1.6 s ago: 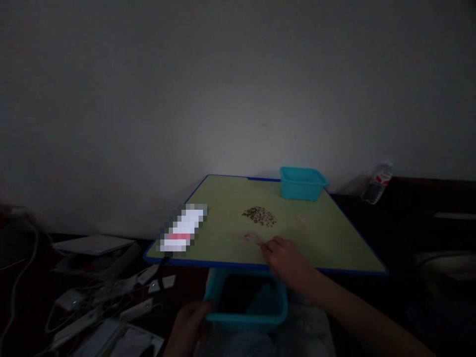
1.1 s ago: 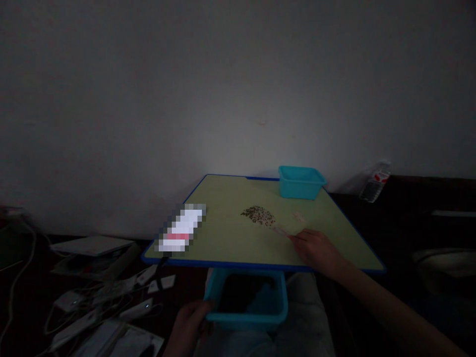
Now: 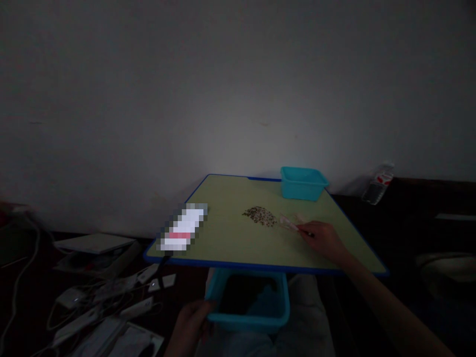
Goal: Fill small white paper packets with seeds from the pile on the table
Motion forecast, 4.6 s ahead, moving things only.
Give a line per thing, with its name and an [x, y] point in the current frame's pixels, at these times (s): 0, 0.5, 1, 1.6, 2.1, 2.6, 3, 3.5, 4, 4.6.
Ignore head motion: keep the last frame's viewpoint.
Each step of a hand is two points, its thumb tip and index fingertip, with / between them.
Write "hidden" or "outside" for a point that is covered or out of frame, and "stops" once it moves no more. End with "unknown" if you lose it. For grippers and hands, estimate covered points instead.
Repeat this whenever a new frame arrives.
clear plastic triangle ruler: [288, 223] [283, 226] [276, 224] [269, 224] [269, 224] [260, 222] [261, 229] [257, 231] [231, 240] [281, 235]
right hand: [303, 231]/[296, 229] [299, 232]/[290, 230] [290, 232]/[283, 230] [282, 230]/[275, 228] [281, 230]/[275, 229] [274, 229]/[267, 227] [275, 233]/[267, 232] [273, 241]/[264, 237] [244, 261]/[240, 258] [296, 254]/[287, 244]

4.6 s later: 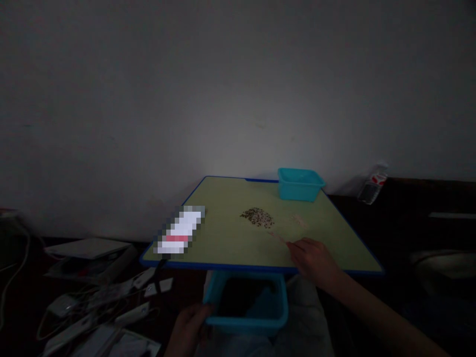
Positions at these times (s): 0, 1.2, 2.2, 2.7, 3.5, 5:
clear plastic triangle ruler: [278, 236] [294, 215] [276, 230] [292, 218] [271, 201] [242, 213]
right hand: [293, 255]/[285, 245] [303, 222]/[301, 224] [289, 241]/[282, 238] [302, 226]/[297, 224] [278, 207]/[275, 201] [252, 208]/[247, 209]

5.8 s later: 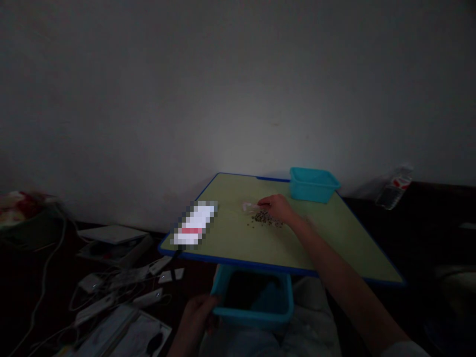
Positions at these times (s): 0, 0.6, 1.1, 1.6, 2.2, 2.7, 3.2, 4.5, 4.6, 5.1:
clear plastic triangle ruler: [250, 207] [250, 205] [255, 209] [253, 210] [252, 212] [252, 213] [250, 215] [251, 217] [250, 218] [243, 223]
right hand: [263, 207]/[257, 206] [263, 208]/[257, 206] [266, 212]/[262, 210] [265, 215]/[260, 214] [264, 217]/[260, 215] [264, 219]/[259, 216] [264, 220]/[259, 218] [263, 221]/[258, 218] [262, 222]/[257, 218] [256, 226]/[252, 223]

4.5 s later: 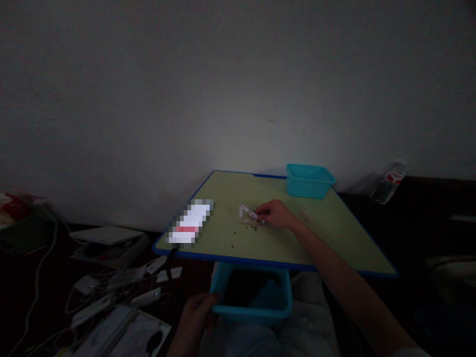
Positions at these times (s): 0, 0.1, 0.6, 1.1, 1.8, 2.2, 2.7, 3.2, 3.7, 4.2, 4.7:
clear plastic triangle ruler: [247, 214] [246, 215] [240, 221] [236, 230] [266, 225] [258, 234] [254, 241] [242, 239] [254, 221] [269, 210] [268, 212]
left hand: [220, 291]/[215, 315] [219, 291]/[214, 316] [219, 290]/[214, 312] [215, 289]/[209, 311] [215, 289]/[209, 313] [215, 289]/[210, 312] [215, 288]/[209, 313] [213, 288]/[207, 311] [213, 288]/[205, 311] [217, 289]/[211, 309] [218, 290]/[213, 312]
right hand: [259, 218]/[254, 216] [259, 219]/[254, 215] [253, 223]/[248, 221] [252, 231]/[247, 229] [280, 232]/[275, 229] [273, 242]/[267, 241] [270, 249]/[264, 247] [257, 243]/[251, 245] [269, 226]/[263, 224] [281, 215]/[276, 212] [281, 216]/[276, 215]

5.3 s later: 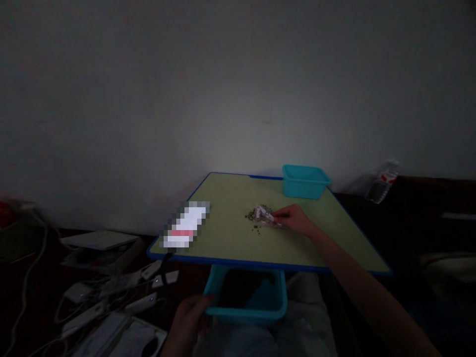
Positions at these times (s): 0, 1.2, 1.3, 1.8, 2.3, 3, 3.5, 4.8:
clear plastic triangle ruler: [263, 215] [261, 221] [261, 222] [260, 224] [260, 225] [259, 228] stops
right hand: [276, 220]/[271, 218] [274, 226]/[269, 223] [274, 227]/[269, 223] [273, 228]/[268, 224] [273, 229]/[268, 224] [272, 230]/[267, 226] [273, 232]/[267, 228] [272, 234]/[266, 231]

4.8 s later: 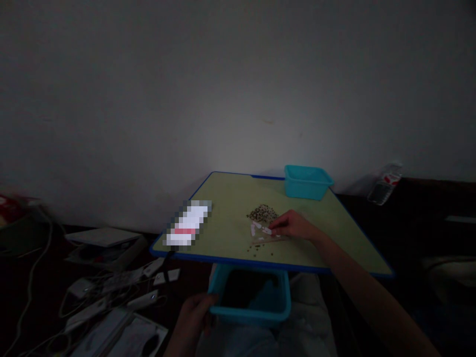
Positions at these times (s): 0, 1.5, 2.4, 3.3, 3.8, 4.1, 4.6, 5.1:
clear plastic triangle ruler: [260, 231] [258, 235] [259, 245] [257, 243] [263, 236] [277, 225] [263, 219] [247, 219]
right hand: [274, 234]/[268, 231] [273, 237]/[267, 233] [275, 252]/[269, 250] [273, 250]/[266, 247] [279, 241]/[273, 238] [291, 233]/[285, 231] [275, 227]/[270, 226] [259, 223]/[253, 222]

